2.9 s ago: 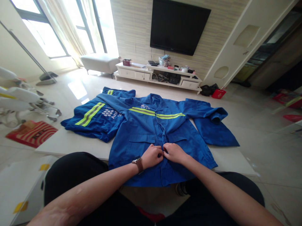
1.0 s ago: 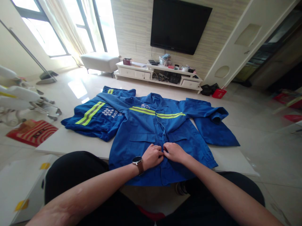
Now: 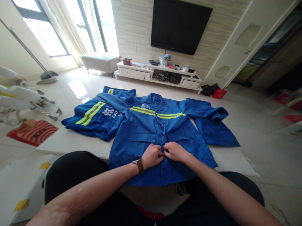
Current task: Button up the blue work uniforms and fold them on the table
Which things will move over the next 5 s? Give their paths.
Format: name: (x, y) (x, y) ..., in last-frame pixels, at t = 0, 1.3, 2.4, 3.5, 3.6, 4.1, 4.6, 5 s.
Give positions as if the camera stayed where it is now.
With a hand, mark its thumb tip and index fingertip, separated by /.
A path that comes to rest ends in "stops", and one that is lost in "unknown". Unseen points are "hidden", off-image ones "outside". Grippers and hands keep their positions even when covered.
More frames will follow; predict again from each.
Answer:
left hand: (162, 156)/(162, 159) (159, 153)/(163, 146) (164, 159)/(160, 160) (162, 153)/(162, 152) (162, 153)/(163, 151) (161, 153)/(163, 151) (162, 153)/(165, 148) (162, 154)/(166, 147)
right hand: (166, 152)/(166, 154) (168, 147)/(166, 147) (169, 142)/(169, 143) (165, 141)/(165, 141) (166, 140)/(165, 141) (163, 142)/(165, 145) (166, 144)/(165, 144) (168, 145)/(165, 145)

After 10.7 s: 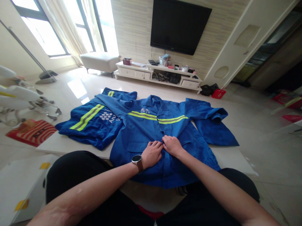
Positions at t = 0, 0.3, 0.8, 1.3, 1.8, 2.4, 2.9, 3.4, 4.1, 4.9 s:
left hand: (162, 153)/(164, 149) (162, 153)/(164, 148) (162, 153)/(164, 148) (161, 153)/(164, 147) (161, 153)/(164, 147) (161, 153)/(165, 147) (161, 153)/(164, 148) (157, 132)/(159, 132) (160, 128)/(160, 127) (160, 128)/(160, 128)
right hand: (164, 143)/(164, 142) (164, 143)/(164, 143) (163, 143)/(164, 143) (164, 143)/(164, 143) (164, 143)/(164, 143) (166, 139)/(166, 138) (171, 139)/(167, 136) (166, 134)/(166, 133) (167, 126)/(166, 125) (168, 127)/(168, 128)

